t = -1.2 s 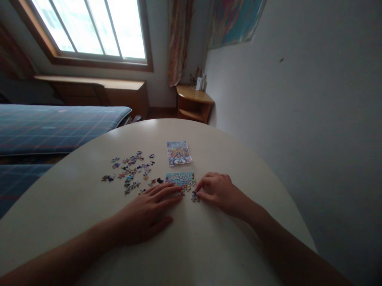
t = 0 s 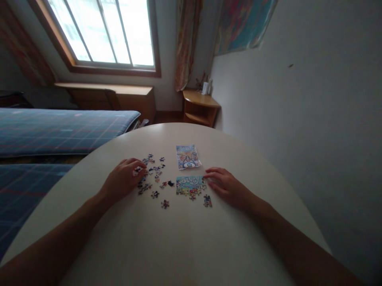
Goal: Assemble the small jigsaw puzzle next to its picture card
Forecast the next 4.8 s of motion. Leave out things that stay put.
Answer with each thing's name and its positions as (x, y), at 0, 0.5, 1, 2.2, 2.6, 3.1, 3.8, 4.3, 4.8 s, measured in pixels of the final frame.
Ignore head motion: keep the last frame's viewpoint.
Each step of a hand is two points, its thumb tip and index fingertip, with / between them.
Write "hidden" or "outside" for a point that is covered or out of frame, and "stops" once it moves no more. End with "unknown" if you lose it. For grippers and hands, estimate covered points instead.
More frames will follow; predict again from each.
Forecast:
small colorful jigsaw piece: (141, 191) (141, 191) (141, 191) (177, 202) (182, 212) (206, 187) (205, 189) (202, 190) (202, 190)
left hand: (145, 169)/(146, 169) (141, 167)/(142, 168) (136, 181)/(137, 182) (175, 202)/(175, 197) (185, 214)/(181, 202) (184, 218)/(196, 198) (182, 217)/(194, 204) (179, 221)/(191, 207) (179, 220)/(191, 208)
right hand: (210, 183)/(203, 178) (210, 182)/(202, 177) (211, 182)/(203, 178) (197, 195)/(191, 190) (188, 218)/(183, 214) (209, 189)/(205, 183) (206, 191)/(202, 187) (204, 192)/(201, 190) (204, 194)/(202, 193)

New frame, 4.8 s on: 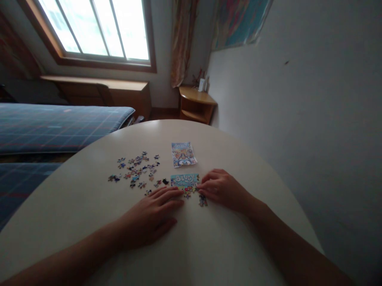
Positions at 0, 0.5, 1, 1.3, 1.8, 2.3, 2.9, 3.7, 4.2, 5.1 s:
left hand: (173, 219)/(185, 206) (175, 215)/(186, 205) (175, 214)/(186, 205) (175, 214)/(186, 205) (174, 214)/(186, 204) (174, 215)/(186, 205) (175, 214)/(186, 205) (159, 187)/(164, 182) (160, 183)/(165, 178) (161, 183)/(161, 184)
right hand: (200, 192)/(198, 191) (205, 195)/(199, 192) (204, 214)/(204, 197) (202, 210)/(203, 199) (201, 203)/(201, 193) (203, 201)/(199, 193) (205, 197)/(203, 198) (201, 182)/(195, 174) (202, 173)/(196, 171) (202, 177)/(196, 174)

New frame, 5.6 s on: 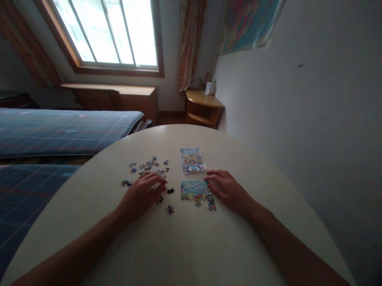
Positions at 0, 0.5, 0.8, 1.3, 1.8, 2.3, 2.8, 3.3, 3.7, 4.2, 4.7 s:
small orange patterned jigsaw piece: (162, 184) (162, 184) (162, 184) (163, 184) (165, 186) (183, 210) (209, 197) (204, 201) (202, 200) (202, 201) (206, 203)
left hand: (163, 185)/(165, 185) (148, 173)/(150, 173) (161, 183)/(164, 180) (163, 185)/(162, 183) (164, 184)/(165, 184) (188, 212)/(188, 188) (186, 211)/(197, 201) (187, 214)/(199, 203) (186, 214)/(197, 205) (185, 215)/(197, 205) (185, 222)/(199, 207)
right hand: (210, 185)/(204, 180) (210, 184)/(205, 180) (211, 185)/(205, 180) (210, 185)/(204, 180) (208, 184)/(203, 181) (189, 215)/(182, 212) (208, 199)/(208, 195) (206, 205)/(204, 198) (204, 203)/(201, 202) (203, 202)/(203, 203) (212, 205)/(206, 205)

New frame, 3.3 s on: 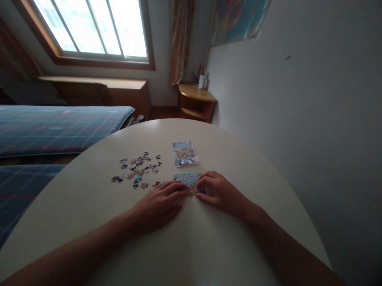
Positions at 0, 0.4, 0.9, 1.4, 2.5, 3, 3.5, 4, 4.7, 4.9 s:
left hand: (179, 205)/(191, 194) (179, 205)/(190, 196) (177, 206)/(189, 196) (178, 213)/(191, 197) (166, 190)/(172, 183) (147, 172)/(150, 169) (160, 183)/(164, 180) (162, 179)/(166, 178) (157, 179)/(160, 178) (154, 178)/(157, 174)
right hand: (198, 196)/(196, 189) (197, 194)/(193, 193) (195, 193)/(196, 194) (204, 195)/(198, 195) (200, 184)/(193, 179) (199, 180)/(193, 175) stops

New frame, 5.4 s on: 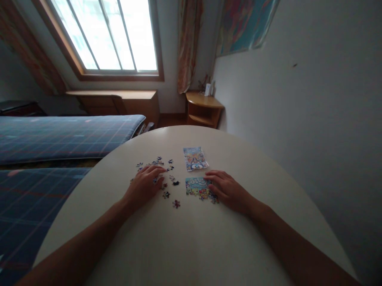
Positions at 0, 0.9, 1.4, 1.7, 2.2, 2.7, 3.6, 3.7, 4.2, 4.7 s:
left hand: (162, 177)/(166, 172) (158, 174)/(160, 158) (154, 174)/(158, 158) (158, 172)/(162, 162) (156, 170)/(158, 171) (155, 170)/(160, 169) (155, 168)/(158, 166) (152, 166)/(155, 164) (148, 168)/(151, 166) (140, 166)/(143, 163)

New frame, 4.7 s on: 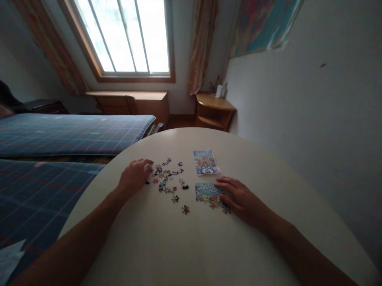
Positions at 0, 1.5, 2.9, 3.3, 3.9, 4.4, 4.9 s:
small bluish jigsaw piece: hidden (164, 167) (203, 193) (205, 199) (199, 202) stops
left hand: (150, 167)/(153, 164) (165, 166)/(164, 165) (198, 195)/(202, 192) (199, 201)/(201, 198) (194, 204)/(197, 202) stops
right hand: (221, 195)/(214, 185) (220, 194)/(214, 185) (209, 200)/(210, 194) (206, 203)/(206, 194) (207, 208)/(204, 199) (207, 210)/(204, 203) (210, 214)/(203, 207)

